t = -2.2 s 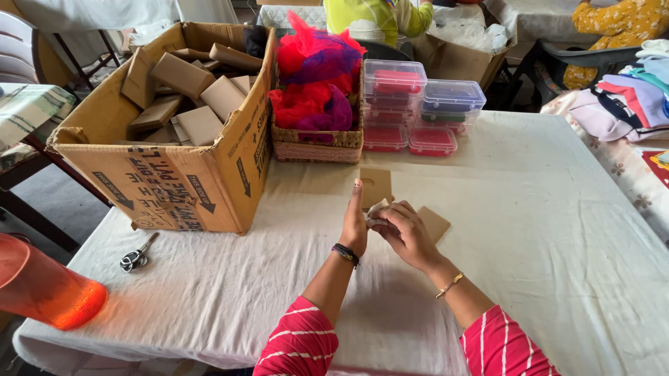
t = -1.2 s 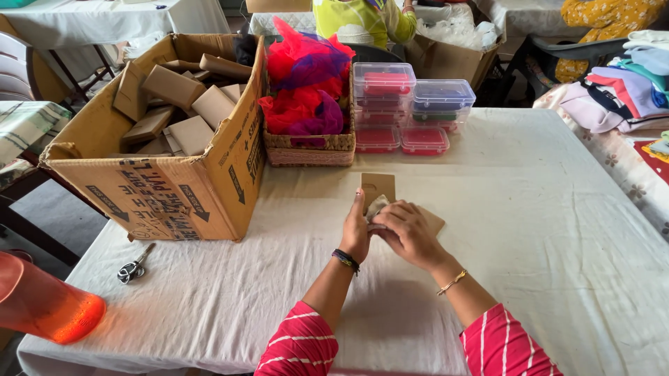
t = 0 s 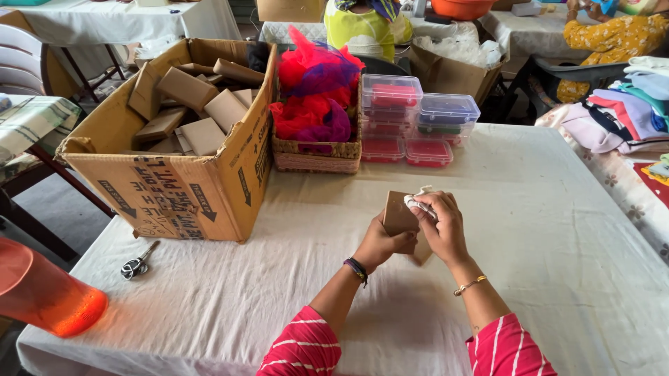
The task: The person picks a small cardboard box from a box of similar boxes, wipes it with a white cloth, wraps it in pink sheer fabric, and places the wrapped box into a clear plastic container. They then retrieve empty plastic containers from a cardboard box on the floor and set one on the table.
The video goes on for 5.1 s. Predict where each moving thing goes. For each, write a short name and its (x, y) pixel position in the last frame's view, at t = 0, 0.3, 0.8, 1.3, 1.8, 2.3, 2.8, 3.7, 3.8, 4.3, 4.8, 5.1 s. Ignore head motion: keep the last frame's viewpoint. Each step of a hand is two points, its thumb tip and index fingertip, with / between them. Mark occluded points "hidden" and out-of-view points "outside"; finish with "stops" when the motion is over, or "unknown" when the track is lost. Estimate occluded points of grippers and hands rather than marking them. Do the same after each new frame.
small brown cardboard box: (401, 214) (415, 229) (412, 224) (376, 202) (380, 212) (409, 235) (404, 238) (391, 212) (376, 200) (399, 219) (402, 221) (412, 222)
white wiping cloth: (420, 202) (416, 200) (426, 188) (379, 216) (396, 209) (416, 201) (405, 207) (413, 201) (395, 214) (422, 194) stops
left hand: (411, 234)/(410, 215) (425, 250)/(424, 226) (416, 220)/(392, 196) (352, 192)/(387, 196) (357, 198)/(392, 204) (404, 219)/(419, 225) (384, 209)/(416, 220) (390, 203)/(384, 184) (374, 197)/(364, 181) (399, 210)/(389, 192) (400, 211)/(392, 191) (429, 231)/(415, 201)
right hand: (412, 207)/(416, 200) (412, 207)/(416, 198) (436, 192)/(430, 188) (385, 234)/(382, 221) (394, 215)/(401, 207) (413, 205)/(416, 199) (399, 215)/(403, 206) (415, 204)/(413, 199) (398, 216)/(396, 212) (426, 198)/(423, 196) stops

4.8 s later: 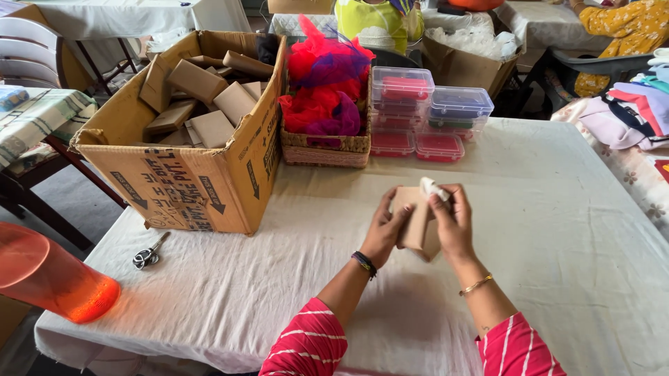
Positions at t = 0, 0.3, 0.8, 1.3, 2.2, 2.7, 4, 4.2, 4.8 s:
small brown cardboard box: (410, 216) (419, 217) (381, 199) (393, 208) (379, 198) (382, 199) (407, 216) (382, 195) (406, 213)
white wiping cloth: (433, 189) (432, 190) (391, 218) (407, 201) (402, 204) (405, 205) (415, 196) (399, 205) (425, 191)
left hand: (407, 205)/(399, 186) (437, 226)/(422, 196) (361, 190)/(392, 197) (380, 195)/(388, 181) (378, 190)/(372, 184) (378, 191)/(370, 177) (400, 206)/(413, 195) (381, 197)/(389, 189) (409, 212)/(412, 202)
right hand: (428, 196)/(430, 194) (431, 194)/(432, 194) (394, 230)/(390, 217) (411, 209)/(409, 196) (400, 211)/(400, 207) (405, 211)/(403, 208) (414, 203)/(411, 189) (407, 217)/(397, 202) (421, 194)/(425, 182)

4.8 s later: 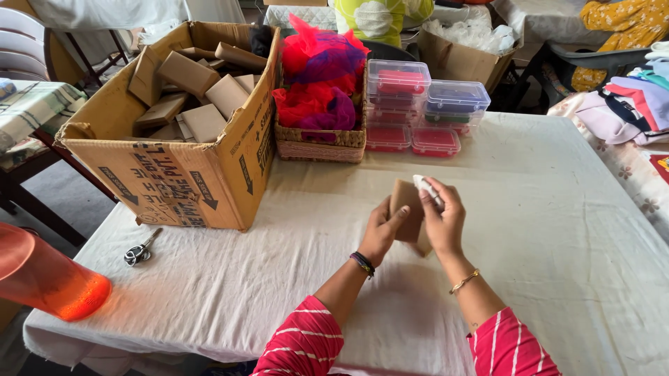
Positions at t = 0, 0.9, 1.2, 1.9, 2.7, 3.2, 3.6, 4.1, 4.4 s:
small brown cardboard box: (407, 210) (385, 198) (369, 201) (380, 207) stops
small brown cardboard box: (422, 242) (422, 242) (422, 242) (432, 232) (490, 227) (413, 204) (407, 208) (404, 226) (384, 202)
white wiping cloth: (425, 188) (408, 193) (388, 217) (426, 202) (418, 178) (371, 214) (402, 209) (409, 198) (378, 208)
left hand: (409, 209)/(412, 198) (382, 193)/(383, 186) (364, 193)/(356, 184) (430, 291)/(434, 225) (407, 194)/(416, 198) (369, 191)/(398, 197) (399, 206)/(402, 196) (394, 202)/(414, 205) (360, 192)/(395, 196)
right hand: (422, 191)/(426, 178) (408, 197)/(406, 186) (388, 224)/(381, 210) (401, 252)/(421, 205) (397, 225)/(417, 171) (384, 220)/(379, 204) (412, 202)/(409, 193) (415, 207)/(405, 190) (388, 226)/(379, 213)

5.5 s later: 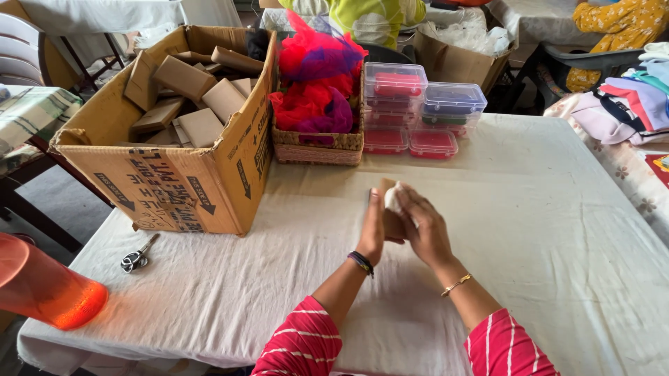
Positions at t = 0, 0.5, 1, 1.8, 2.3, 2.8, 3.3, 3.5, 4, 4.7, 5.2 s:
small brown cardboard box: (390, 211) (406, 229) (399, 215) (402, 225) (378, 196) (376, 195) (404, 220) (376, 196) (417, 222) (375, 207) (391, 218)
white wiping cloth: (393, 198) (405, 200) (393, 195) (396, 198) (376, 219) (379, 211) (412, 192) (381, 209) (439, 184) (377, 197) (394, 183)
left hand: (371, 192)/(394, 196) (394, 197)/(412, 205) (380, 195)/(398, 198) (390, 201)/(405, 208) (358, 188)/(385, 191) (359, 188)/(381, 189) (390, 200)/(408, 207) (355, 189)/(382, 189) (415, 218)/(412, 203) (364, 190)/(387, 196) (378, 200)/(394, 193)
right hand: (404, 208)/(400, 184) (411, 205)/(403, 185) (394, 221)/(385, 200) (405, 207)/(394, 192) (387, 229)/(373, 212) (391, 221)/(381, 200) (418, 198)/(413, 184) (394, 220)/(385, 196) (439, 188)/(436, 180) (391, 223)/(384, 194) (406, 208)/(407, 182)

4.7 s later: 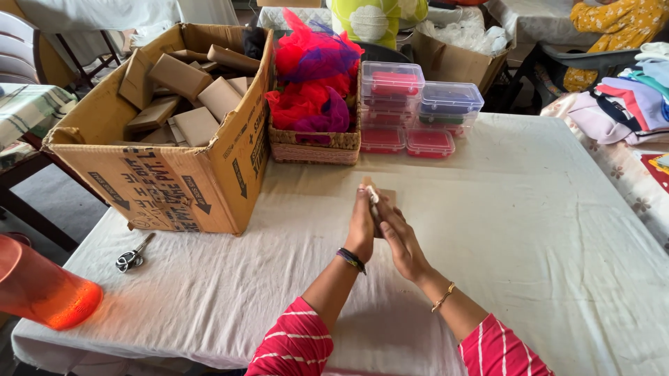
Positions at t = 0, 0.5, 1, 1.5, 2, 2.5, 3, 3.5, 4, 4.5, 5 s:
small brown cardboard box: (371, 205) (387, 216) (393, 223) (365, 194) (365, 197) (383, 214) (412, 201) (433, 227) (429, 231) (390, 204) (403, 234)
white wiping cloth: (372, 195) (390, 181) (390, 195) (362, 210) (361, 203) (384, 203) (405, 203) hidden hidden hidden (429, 220)
left hand: (360, 188)/(383, 194) (374, 198)/(391, 191) (380, 199)/(398, 188) (344, 185)/(363, 173) (347, 188)/(365, 176) (368, 194)/(385, 184) (405, 208)/(411, 195) (432, 241)/(431, 224) (438, 246)/(427, 242) (388, 193)/(390, 200) (404, 224)/(410, 220)
right hand: (386, 221)/(379, 192) (402, 206)/(403, 180) (400, 212)/(391, 186) (373, 228)/(363, 203) (374, 230)/(366, 202) (392, 221)/(391, 190) (411, 206)/(401, 186) (446, 188)/(440, 193) (430, 195)/(433, 215) (404, 201)/(394, 207) (407, 230)/(413, 228)

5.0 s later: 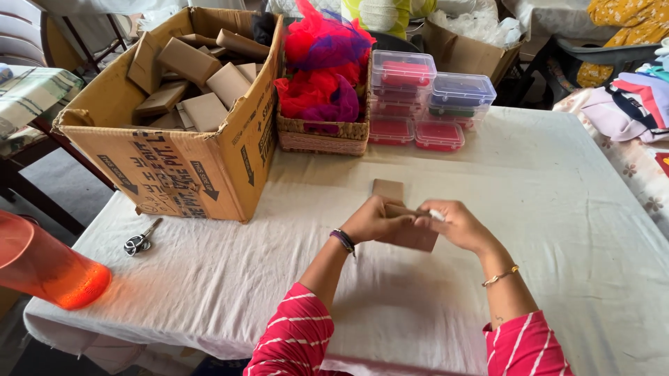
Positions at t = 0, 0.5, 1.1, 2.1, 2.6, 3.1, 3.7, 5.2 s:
small brown cardboard box: (388, 194) (388, 194) (388, 194) (388, 194) (388, 194) (384, 199) (367, 214) (411, 195)
small brown cardboard box: (409, 229) (406, 187) (384, 193) (374, 186) (362, 182) (371, 188) (398, 212) (400, 190)
white wiping cloth: (436, 215) (414, 220) (405, 230) (401, 233) (455, 216) (455, 216) (455, 216) (442, 202)
left hand: (410, 219)/(416, 215) (395, 185)/(398, 185) (380, 178)/(387, 182) (364, 170)/(371, 174) (346, 168)/(371, 170) (352, 165)/(379, 175) (386, 177)/(415, 191) (393, 212)/(393, 182)
right hand: (413, 225)/(419, 224) (417, 195)/(405, 183) (409, 204)/(395, 210) (408, 202)/(398, 225) (386, 225)/(404, 187) (392, 225)/(405, 180) (399, 250)/(406, 177) (439, 207)/(444, 195)

